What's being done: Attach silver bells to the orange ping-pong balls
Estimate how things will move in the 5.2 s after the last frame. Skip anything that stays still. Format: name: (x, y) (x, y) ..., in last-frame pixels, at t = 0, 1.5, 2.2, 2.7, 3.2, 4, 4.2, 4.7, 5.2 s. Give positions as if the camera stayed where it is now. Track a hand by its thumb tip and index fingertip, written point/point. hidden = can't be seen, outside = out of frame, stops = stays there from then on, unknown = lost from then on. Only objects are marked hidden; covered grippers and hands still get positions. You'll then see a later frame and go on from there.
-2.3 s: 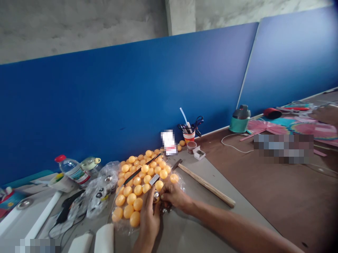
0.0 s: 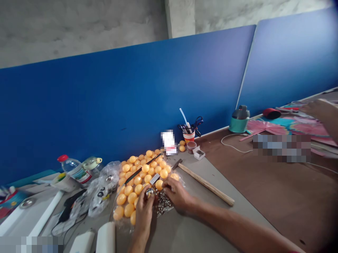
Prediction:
orange ping-pong ball covered with silver bells: (150, 193) (154, 193) (156, 195) stops
left hand: (151, 191)/(150, 186) (157, 194)/(154, 186) (158, 197)/(155, 187) (158, 196)/(155, 187) (157, 197)/(156, 187) stops

